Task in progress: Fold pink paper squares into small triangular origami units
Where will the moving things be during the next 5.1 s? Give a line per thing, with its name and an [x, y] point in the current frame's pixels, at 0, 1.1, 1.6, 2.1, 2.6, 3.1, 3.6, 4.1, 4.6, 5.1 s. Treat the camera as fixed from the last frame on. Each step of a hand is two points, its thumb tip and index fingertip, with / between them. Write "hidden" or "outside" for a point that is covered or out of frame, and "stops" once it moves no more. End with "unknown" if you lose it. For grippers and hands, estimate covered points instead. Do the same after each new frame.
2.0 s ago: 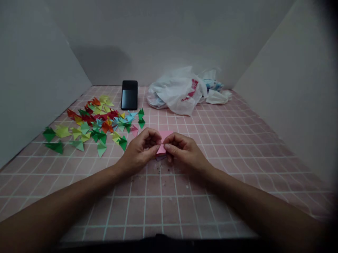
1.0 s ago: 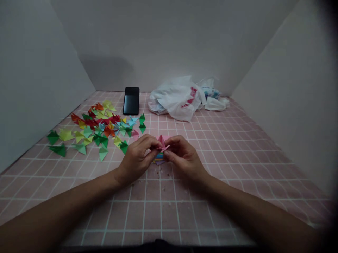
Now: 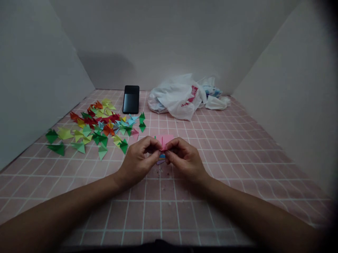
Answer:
left hand: [159, 151]/[161, 150] [162, 149]/[159, 150] [159, 141]/[162, 147] [166, 151]/[162, 153] [163, 150]/[160, 150] [161, 153]/[161, 156] [164, 155]/[161, 145] [165, 154]/[164, 144] [164, 150]/[159, 145] [164, 151]/[159, 141]
right hand: [164, 153]/[168, 151] [166, 148]/[168, 147] [164, 147]/[169, 151] [166, 145]/[170, 150] [167, 147]/[169, 146] [164, 152]/[164, 151] [163, 151]/[165, 153] [164, 150]/[168, 156] [162, 152]/[164, 151] [164, 153]/[166, 152]

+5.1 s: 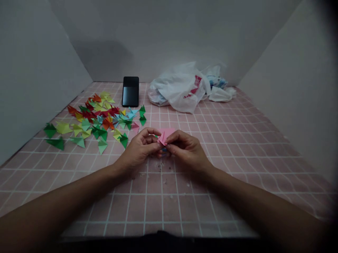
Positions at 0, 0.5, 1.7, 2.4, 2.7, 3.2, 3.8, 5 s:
folded pink origami paper: [162, 140] [161, 141] [165, 143] [166, 143] [167, 147] [169, 150] [166, 147] [165, 144]
left hand: [165, 145]/[159, 135] [164, 142]/[159, 134] [164, 140]/[164, 144] [168, 143]/[165, 144] [169, 149]/[165, 145] [168, 152]/[168, 147] [166, 144]/[162, 145] [167, 146]/[163, 145]

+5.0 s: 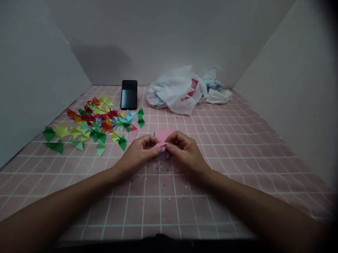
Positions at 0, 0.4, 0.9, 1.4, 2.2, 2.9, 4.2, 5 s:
left hand: [165, 147]/[161, 147] [165, 147]/[163, 145] [164, 148]/[163, 146] [163, 147]/[162, 146] [161, 148]/[160, 145] [164, 148]/[157, 143] [159, 142]/[153, 144] [162, 142]/[160, 141]
right hand: [164, 145]/[167, 144] [165, 144]/[168, 145] [166, 146]/[169, 151] [167, 147]/[164, 154] [166, 144]/[167, 149] [167, 144]/[169, 151] [166, 139]/[166, 145] [165, 143]/[165, 142]

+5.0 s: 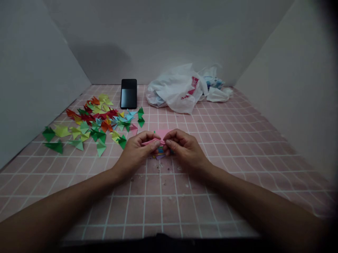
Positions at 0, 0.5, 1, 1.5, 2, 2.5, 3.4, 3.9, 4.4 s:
folded pink origami paper: [160, 143] [156, 143] [155, 144] [154, 145] [154, 146] [153, 144] [159, 142] [160, 142] [164, 145]
left hand: [162, 141]/[160, 140] [164, 141]/[161, 146] [165, 146]/[162, 142] [166, 149]/[162, 144] [165, 147]/[161, 149] [164, 143]/[160, 148] [160, 141]/[155, 138] [164, 143]/[161, 146] [164, 145]/[162, 148]
right hand: [165, 142]/[165, 141] [163, 146]/[164, 143] [164, 146]/[164, 147] [165, 145]/[167, 148] [164, 145]/[167, 150] [163, 146]/[165, 147] [162, 145]/[167, 148] stops

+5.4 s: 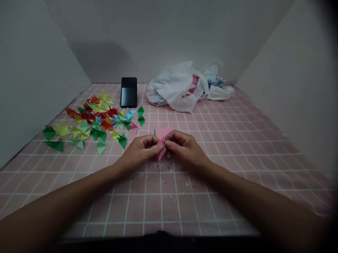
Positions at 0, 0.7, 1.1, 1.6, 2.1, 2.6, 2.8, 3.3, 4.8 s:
folded pink origami paper: [162, 149] [161, 151] [161, 152] [162, 140] [162, 139] [162, 141] [162, 143] [164, 149] [166, 146]
left hand: [167, 145]/[162, 151] [164, 143]/[160, 153] [164, 145]/[158, 155] [166, 146]/[161, 146] [163, 143]/[159, 140] [161, 141]/[159, 144] [161, 141]/[158, 146] [162, 144]/[160, 147] [166, 148]/[161, 146]

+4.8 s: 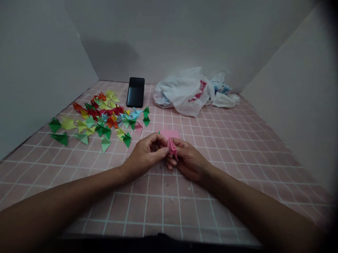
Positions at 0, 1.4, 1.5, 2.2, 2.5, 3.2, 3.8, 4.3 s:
folded pink origami paper: [172, 148] [166, 150] [166, 149] [165, 144] [164, 145] [161, 145] [161, 145] [166, 149]
left hand: [172, 150]/[167, 147] [173, 147]/[169, 154] [172, 146]/[168, 154] [168, 147]/[167, 143] stops
right hand: [165, 148]/[170, 150] [168, 146]/[169, 142] [169, 146]/[168, 142] [170, 145]/[173, 147] [170, 146]/[174, 149] [170, 147]/[171, 150] [171, 145]/[174, 149] [170, 145]/[175, 153]

